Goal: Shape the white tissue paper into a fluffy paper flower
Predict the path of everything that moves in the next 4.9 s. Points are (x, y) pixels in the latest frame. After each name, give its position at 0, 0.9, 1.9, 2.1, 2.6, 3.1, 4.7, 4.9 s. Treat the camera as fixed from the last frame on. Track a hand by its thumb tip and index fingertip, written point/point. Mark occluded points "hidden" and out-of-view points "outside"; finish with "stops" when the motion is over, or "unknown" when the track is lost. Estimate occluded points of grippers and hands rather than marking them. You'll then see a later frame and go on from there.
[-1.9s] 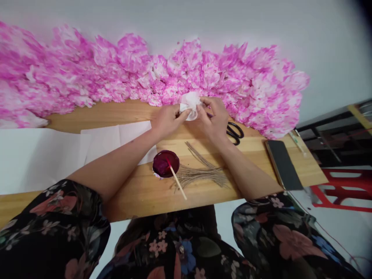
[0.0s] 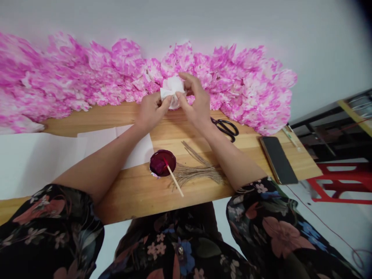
white tissue paper flower: (173, 91) (171, 90) (172, 92) (169, 88) (174, 95) (176, 95) (178, 87) (177, 81)
left hand: (172, 96)/(164, 108) (172, 94)/(166, 106) (175, 96)/(167, 105) (170, 90)/(164, 101) (178, 95)/(168, 107) (172, 94)/(167, 107) (176, 81)/(171, 106) (174, 77)/(169, 102)
right hand: (176, 94)/(177, 73) (177, 93)/(177, 74) (175, 93)/(173, 77) (183, 88)/(180, 72) (177, 90)/(171, 82) (195, 76)/(189, 76) (214, 126)/(214, 143) (178, 98)/(178, 93)

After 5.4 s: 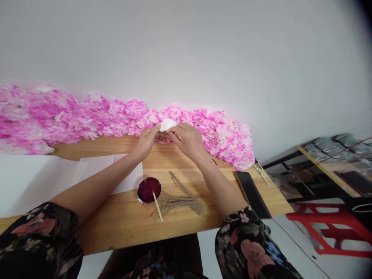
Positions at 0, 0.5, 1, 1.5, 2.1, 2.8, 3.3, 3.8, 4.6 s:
left hand: (164, 122)/(165, 136) (169, 127)/(167, 137) (169, 129)/(168, 136) (170, 131)/(169, 133) (169, 133)/(169, 132) (165, 128)/(164, 131) (173, 132)/(166, 131) (167, 127)/(163, 129) (169, 126)/(162, 130)
right hand: (169, 132)/(167, 135) (169, 131)/(171, 135) (170, 132)/(172, 136) (172, 132)/(167, 134) (171, 131)/(169, 134) (173, 129)/(173, 131) (171, 130)/(168, 133) (174, 124)/(175, 127) (175, 125)/(175, 128)

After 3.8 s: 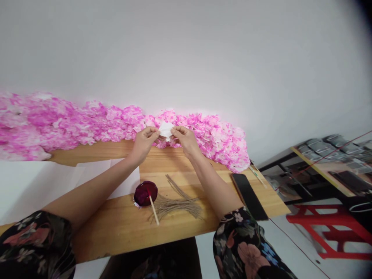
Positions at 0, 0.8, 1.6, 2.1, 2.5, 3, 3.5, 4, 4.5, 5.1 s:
left hand: (163, 131)/(159, 134) (165, 130)/(159, 134) (168, 134)/(163, 141) (162, 126)/(158, 134) (169, 132)/(164, 137) (163, 130)/(160, 135) (168, 131)/(163, 138) (163, 132)/(162, 137) (164, 130)/(163, 137) (166, 133)/(163, 141)
right hand: (170, 128)/(171, 131) (171, 129)/(171, 132) (169, 129)/(170, 134) (175, 122)/(174, 134) (167, 132)/(167, 135) (177, 123)/(177, 132) (168, 134)/(168, 136) (175, 128)/(176, 131) (170, 132)/(172, 136) (176, 126)/(175, 130)

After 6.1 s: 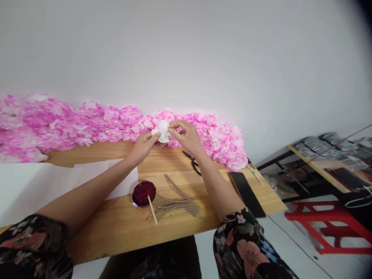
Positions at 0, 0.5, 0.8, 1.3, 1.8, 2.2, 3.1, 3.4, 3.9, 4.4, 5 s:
left hand: (165, 132)/(163, 142) (164, 135)/(160, 145) (164, 136)/(161, 146) (165, 135)/(162, 145) (158, 130)/(160, 138) (160, 128)/(163, 139) (162, 134)/(164, 138) (161, 133)/(161, 138) (161, 134)/(160, 135) (164, 137)/(160, 135) (166, 140)/(160, 139)
right hand: (169, 130)/(168, 130) (165, 132)/(165, 135) (167, 130)/(167, 132) (172, 126)/(172, 129) (170, 126)/(170, 121) (166, 131)/(167, 132) (168, 130)/(168, 132) (169, 129)/(171, 131) (172, 123)/(167, 122) (163, 137)/(164, 133) (165, 137)/(163, 135)

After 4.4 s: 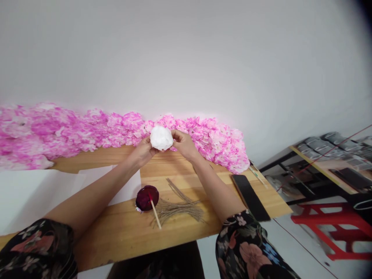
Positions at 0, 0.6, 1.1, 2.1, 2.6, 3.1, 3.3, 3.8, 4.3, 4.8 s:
white tissue paper flower: (162, 138) (161, 138) (174, 129) (173, 135) (173, 136) (173, 133) (170, 134) (174, 132) (169, 134) (170, 133)
left hand: (165, 141)/(162, 140) (168, 144)/(161, 143) (163, 136)/(159, 137) (157, 130)/(154, 135) (163, 138)/(161, 138) (164, 134)/(162, 145) (166, 138)/(161, 148) (164, 140)/(162, 144) (167, 145)/(166, 150) (166, 142)/(166, 137)
right hand: (165, 142)/(166, 138) (166, 142)/(165, 139) (173, 132)/(175, 135) (170, 140)/(173, 141) (169, 140)/(173, 141) (170, 133)/(175, 140) (169, 136)/(172, 139) (173, 137)/(176, 136) (169, 139)/(172, 138) (169, 138)/(172, 141)

